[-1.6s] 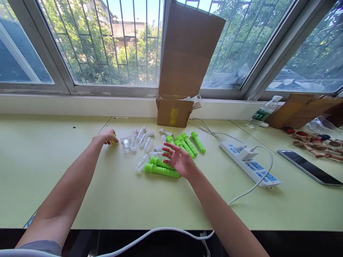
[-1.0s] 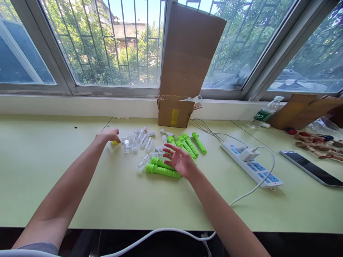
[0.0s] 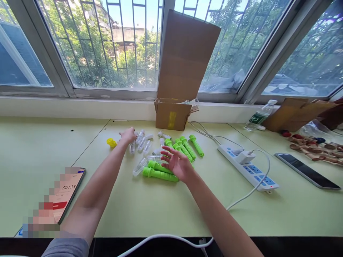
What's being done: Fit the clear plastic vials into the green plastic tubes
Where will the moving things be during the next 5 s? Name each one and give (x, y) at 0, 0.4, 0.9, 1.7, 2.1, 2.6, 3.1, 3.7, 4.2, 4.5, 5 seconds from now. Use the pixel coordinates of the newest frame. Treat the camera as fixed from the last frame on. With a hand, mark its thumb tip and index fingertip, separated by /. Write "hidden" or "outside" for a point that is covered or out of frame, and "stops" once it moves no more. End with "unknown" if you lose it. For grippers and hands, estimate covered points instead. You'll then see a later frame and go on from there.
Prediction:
small white plastic cap: (141, 134) (141, 128) (146, 127) (152, 133) (155, 133) (161, 130) hidden hidden hidden hidden hidden
left hand: (136, 137)/(135, 132) (141, 130)/(139, 126) (147, 131)/(146, 125) (151, 136)/(150, 132) (152, 138)/(152, 134) (158, 136)/(157, 133) (160, 146)/(164, 135) (165, 146)/(167, 140) (165, 137)/(165, 133) (165, 143)/(166, 137) (162, 155)/(165, 149)

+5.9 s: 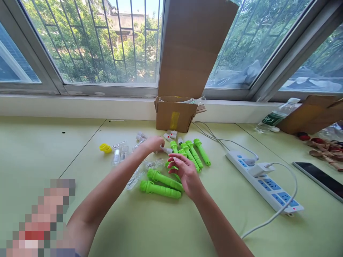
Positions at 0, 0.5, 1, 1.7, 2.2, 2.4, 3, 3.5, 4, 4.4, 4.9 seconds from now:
clear plastic vial: (154, 164) (154, 164) (154, 164) (154, 164) (154, 164) (154, 164) (154, 164) (153, 171) (149, 168) (144, 159) hidden
small white plastic cap: (168, 150) (166, 138) (164, 137) hidden hidden hidden hidden hidden hidden hidden hidden
small white plastic cap: (140, 136) (140, 136) (150, 134) (158, 131) (155, 137) stops
left hand: (163, 151)/(163, 148) (164, 141)/(164, 137) (150, 140)/(143, 132) (159, 137)/(159, 131) (155, 151)/(156, 144) (143, 180)/(147, 171) (145, 174)/(154, 161) (151, 171)/(155, 166) (148, 170)/(147, 164) (144, 162)/(143, 157) (145, 160)/(150, 151)
right hand: (175, 159)/(170, 157) (175, 158)/(171, 156) (174, 159)/(169, 157) (174, 159)/(169, 157) (159, 175)/(155, 170) (159, 176)/(155, 170) (161, 173)/(156, 168) (161, 173)/(156, 168) (161, 181)/(156, 173) stops

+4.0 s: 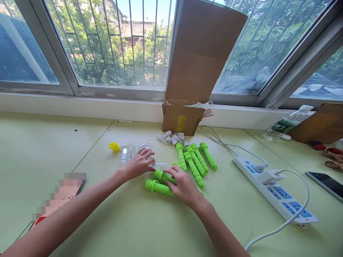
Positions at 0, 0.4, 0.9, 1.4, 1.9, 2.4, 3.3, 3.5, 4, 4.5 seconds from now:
clear plastic vial: (160, 165) (155, 157) hidden hidden hidden hidden hidden hidden hidden hidden
left hand: (154, 170)/(153, 164) (151, 162)/(149, 158) (151, 160)/(156, 152) (151, 157)/(154, 151) (146, 153)/(148, 148) (155, 153)/(155, 148) (156, 156)/(155, 151) (156, 158)/(155, 153) (158, 160)/(156, 158) (155, 160)/(155, 159)
right hand: (168, 181)/(162, 173) (169, 181)/(163, 173) (168, 181)/(162, 173) (166, 179)/(162, 174) (167, 179)/(163, 174) (167, 179)/(163, 173) (173, 172)/(168, 167) (177, 169)/(173, 164) (180, 167)/(177, 162) (183, 165)/(181, 162)

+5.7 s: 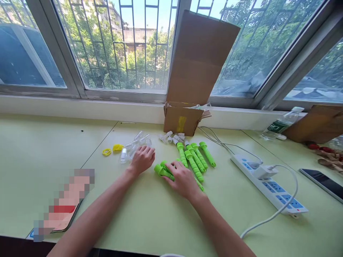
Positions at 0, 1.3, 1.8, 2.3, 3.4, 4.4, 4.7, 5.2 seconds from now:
green plastic tube: (166, 173) (165, 170) (166, 171) (166, 172) (166, 169) (170, 158) (182, 154) (169, 162)
right hand: (165, 176)/(165, 167) (166, 173)/(168, 171) (167, 177)/(169, 172) (169, 177)/(168, 171) (169, 175)/(166, 167) (174, 170)/(164, 161) (176, 166)/(170, 157) (170, 174)/(161, 165)

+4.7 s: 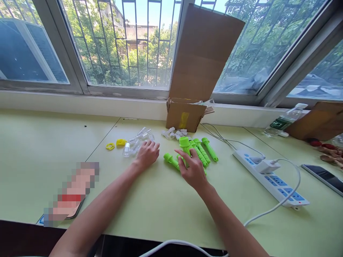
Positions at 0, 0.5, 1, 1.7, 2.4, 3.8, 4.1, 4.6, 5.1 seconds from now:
green plastic tube: (186, 147) (173, 155) (174, 155) (175, 154) (174, 154) (172, 157) (168, 159) (171, 158) (171, 157)
green plastic tube: (173, 161) (168, 160) (186, 157) (194, 165) stops
yellow plastic ring: (110, 146) (110, 146) (110, 146) (110, 146) hidden (161, 143) (161, 145) (161, 148) (161, 149)
left hand: (158, 151)/(159, 147) (158, 151)/(158, 147) (158, 151)/(158, 148) (127, 136)/(127, 133) (117, 146)/(116, 142) (160, 150)/(164, 148) (157, 149)/(162, 145) (157, 149)/(161, 143) (159, 148)/(161, 147)
right hand: (181, 159)/(174, 150) (174, 167)/(165, 158) (176, 166)/(166, 157) (177, 165)/(166, 157) (177, 167)/(166, 157) (175, 169)/(164, 160) (172, 172)/(160, 165) (175, 170)/(165, 163) (177, 171)/(163, 164)

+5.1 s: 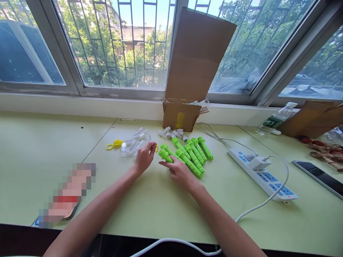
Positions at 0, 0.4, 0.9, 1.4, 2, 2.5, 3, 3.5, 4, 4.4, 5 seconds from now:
yellow plastic ring: (156, 148) (156, 150) (160, 151) (161, 151) (161, 150) (161, 151) (162, 152) stops
left hand: (155, 148)/(157, 146) (158, 148)/(155, 147) (158, 151)/(161, 151) (166, 156)/(163, 152) (165, 155)/(163, 150) (166, 155)/(164, 150) (166, 157)/(164, 152) (166, 157)/(162, 154) stops
right hand: (173, 170)/(158, 163) (173, 170)/(159, 165) (173, 171)/(159, 164) (172, 171)/(160, 165) (171, 168)/(164, 167) (170, 168)/(168, 158) (169, 167)/(165, 149) stops

